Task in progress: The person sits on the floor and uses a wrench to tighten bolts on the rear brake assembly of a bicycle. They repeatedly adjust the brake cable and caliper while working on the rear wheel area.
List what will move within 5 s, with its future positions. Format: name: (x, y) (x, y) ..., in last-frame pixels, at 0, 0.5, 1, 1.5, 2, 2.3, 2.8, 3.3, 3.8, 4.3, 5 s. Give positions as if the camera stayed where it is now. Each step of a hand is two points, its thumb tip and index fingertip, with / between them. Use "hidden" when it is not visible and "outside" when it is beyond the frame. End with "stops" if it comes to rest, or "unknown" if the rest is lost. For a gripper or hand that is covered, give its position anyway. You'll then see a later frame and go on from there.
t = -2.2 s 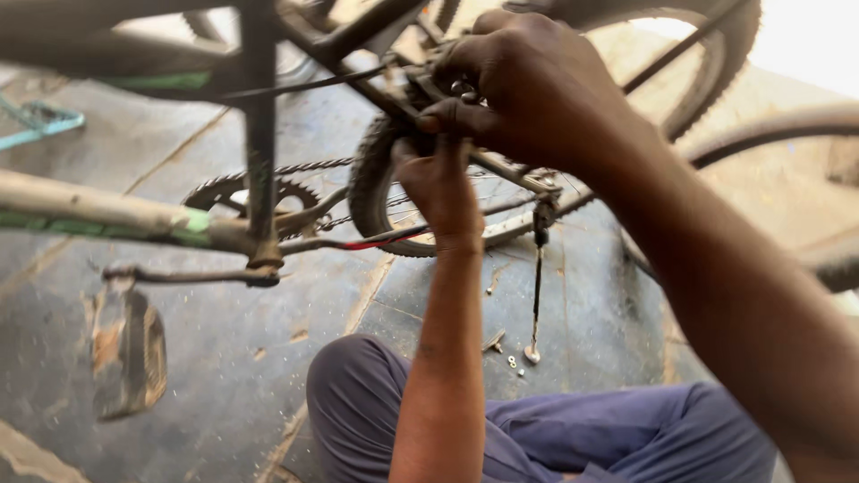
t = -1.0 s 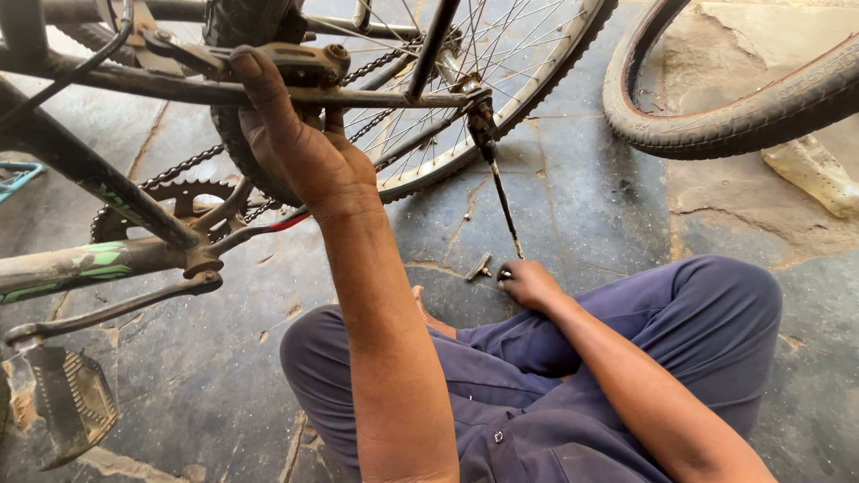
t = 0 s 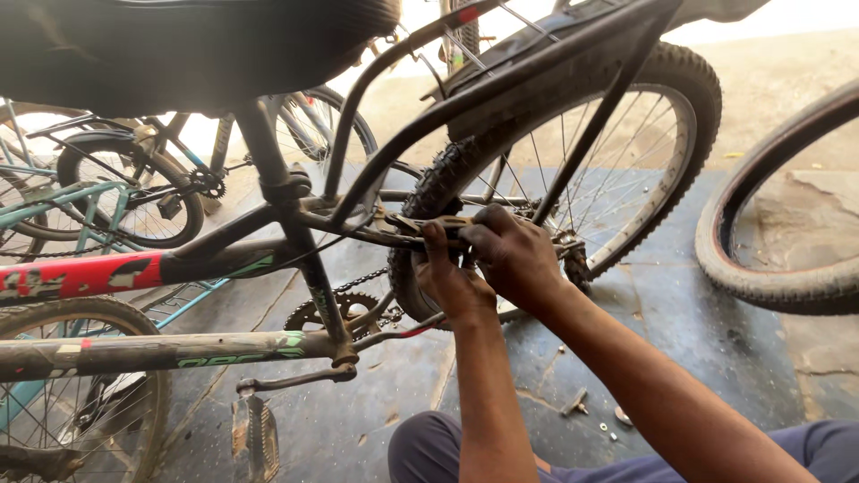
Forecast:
small steel wrench: hidden hidden hidden hidden hidden hidden (572, 361) (644, 425) hidden hidden hidden
metal rear brake arm: (440, 224) (437, 225) (435, 225) (434, 223) (435, 226) (436, 225) (441, 230) (457, 241) (445, 225) (446, 228) (433, 229)
left hand: (426, 227)/(446, 226) (428, 227)/(444, 226) (430, 228)/(448, 225) (432, 229)/(444, 224) (429, 230)/(443, 223) (432, 228)/(444, 219) (429, 232)/(445, 234) (438, 249)/(448, 238) (427, 235)/(422, 224) (427, 231)/(436, 228) (428, 234)/(438, 226)
right hand: (477, 247)/(468, 234) (469, 251)/(460, 240) (461, 251)/(457, 241) (459, 247)/(452, 238) (459, 244)/(445, 235) (463, 244)/(452, 235) (552, 347)/(554, 339) (644, 433)/(642, 426) (599, 426)/(598, 425) (611, 433)/(607, 428) (461, 257)/(461, 247)

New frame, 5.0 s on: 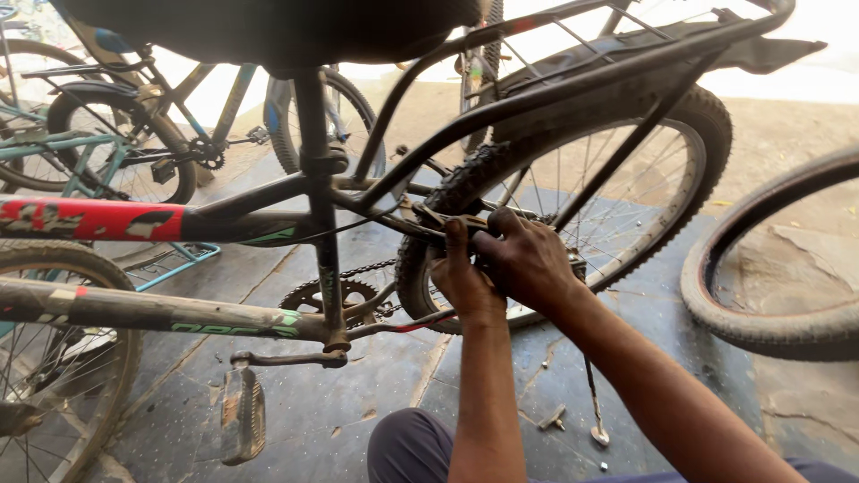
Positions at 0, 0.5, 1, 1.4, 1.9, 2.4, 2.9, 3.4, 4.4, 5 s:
small steel wrench: hidden hidden hidden hidden (623, 424) (585, 431) (624, 425) (600, 358) hidden hidden
metal rear brake arm: (456, 221) (451, 222) (455, 219) (451, 217) (465, 236) (464, 231) (463, 226) (469, 231) (454, 223) (454, 222)
small metal nut: (603, 466) (603, 466) (603, 466) (603, 466) (603, 466) (579, 438) (577, 416) (550, 353) hidden hidden
left hand: (453, 225)/(460, 219) (450, 222)/(458, 222) (454, 220)/(452, 213) (452, 220)/(458, 217) (448, 236)/(444, 227) (447, 237)/(445, 227) (450, 228)/(448, 224) (454, 229)/(449, 224) (453, 225)/(450, 219) (454, 223)/(456, 222)
right hand: (478, 252)/(480, 243) (473, 242)/(478, 228) (474, 237)/(461, 225) (479, 242)/(460, 228) (614, 423)/(615, 421) (581, 439)/(578, 433) (588, 429)/(579, 414) (561, 357)/(553, 342) (484, 253)/(476, 240) (484, 248)/(483, 235)

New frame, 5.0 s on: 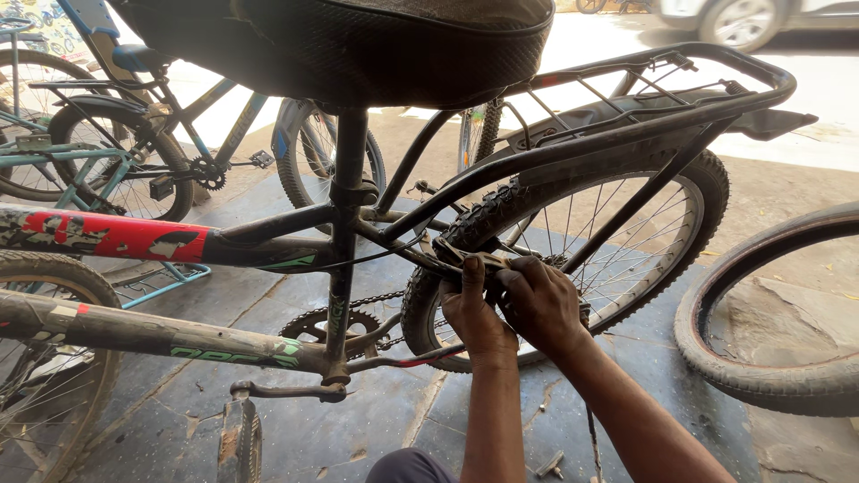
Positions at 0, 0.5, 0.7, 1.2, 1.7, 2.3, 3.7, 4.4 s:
small steel wrench: hidden hidden hidden hidden hidden (551, 325) (510, 279) (516, 280)
right hand: (497, 286)/(500, 273) (499, 284)/(496, 274) (494, 287)/(487, 275) (498, 283)/(496, 275) (509, 316)/(509, 315) (559, 332)/(556, 323) (522, 287)/(515, 276) (509, 292)/(509, 288)

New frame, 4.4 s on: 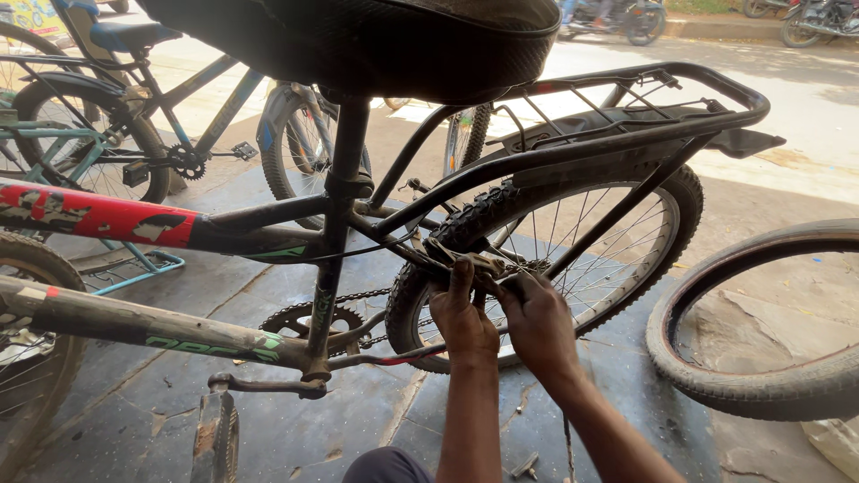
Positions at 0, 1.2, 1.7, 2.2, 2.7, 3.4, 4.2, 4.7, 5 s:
small steel wrench: (507, 279) (488, 301) (495, 288) (489, 303) (492, 290) (500, 287) (483, 301) (498, 283) (489, 278)
left hand: (463, 263)/(460, 259) (467, 260)/(466, 254) (467, 260)/(475, 259) (468, 260)/(479, 261) (467, 261)/(474, 261) stops
right hand: (501, 290)/(500, 286) (497, 298)/(491, 297) (498, 299)/(493, 296) (499, 305)/(500, 293) (497, 301)/(499, 293) (505, 292)/(510, 288) (493, 309)/(487, 309) (519, 291)/(511, 276) (508, 293)/(505, 277)

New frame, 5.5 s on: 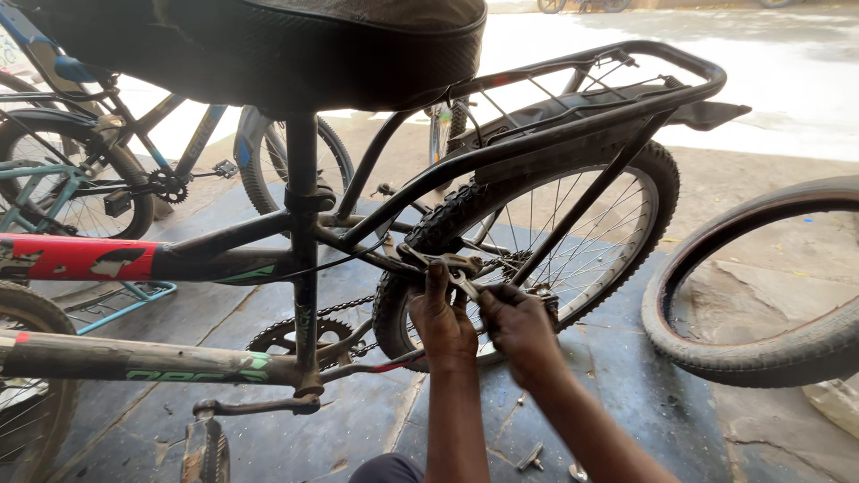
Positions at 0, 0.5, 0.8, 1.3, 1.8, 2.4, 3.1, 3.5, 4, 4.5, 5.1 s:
small steel wrench: (471, 291) (502, 311) (481, 309) (472, 295) (489, 298) (475, 297) (480, 297) (474, 304) (470, 296) (473, 315) (469, 297)
left hand: (438, 266)/(450, 264) (441, 260)/(441, 258) (442, 266)/(445, 260) (444, 270)/(446, 261) (445, 269)/(445, 263) (444, 269)/(443, 263) (443, 276)/(447, 264) (441, 275)/(445, 262) (438, 275)/(438, 265) (449, 269)/(448, 262) (455, 269)/(416, 254)
right hand: (483, 292)/(475, 294) (513, 316)/(508, 323) (495, 319)/(488, 313) (481, 303)/(475, 299) (491, 312)/(481, 306) (479, 306)/(471, 303) (486, 307)/(480, 298) (484, 316)/(477, 317) (478, 307)/(471, 298) (479, 325)/(471, 330) (476, 304)/(467, 305)

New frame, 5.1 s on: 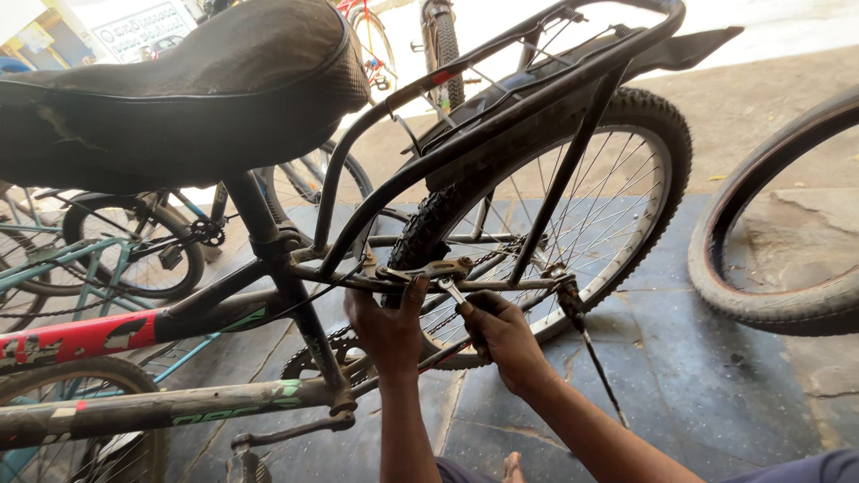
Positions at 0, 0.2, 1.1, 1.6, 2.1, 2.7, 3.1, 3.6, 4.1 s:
small steel wrench: (459, 298) (462, 296) (469, 293) (450, 299) (455, 294) (461, 289) (450, 314) (460, 295) (468, 290)
left hand: (425, 277)/(387, 269) (423, 275)/(399, 267) (428, 277)/(424, 294) (420, 283)/(421, 277) (417, 284)/(415, 272) (412, 291)/(414, 280) (402, 299)/(411, 281) (432, 285)/(423, 270) (429, 277)/(426, 276)
right hand: (466, 304)/(460, 306) (466, 305)/(461, 298) (473, 300)/(469, 297) (457, 305)/(450, 313) (461, 299)/(457, 298) (470, 294)/(469, 288) (460, 317)/(451, 333) (468, 299)/(461, 312) (472, 297)/(470, 295)

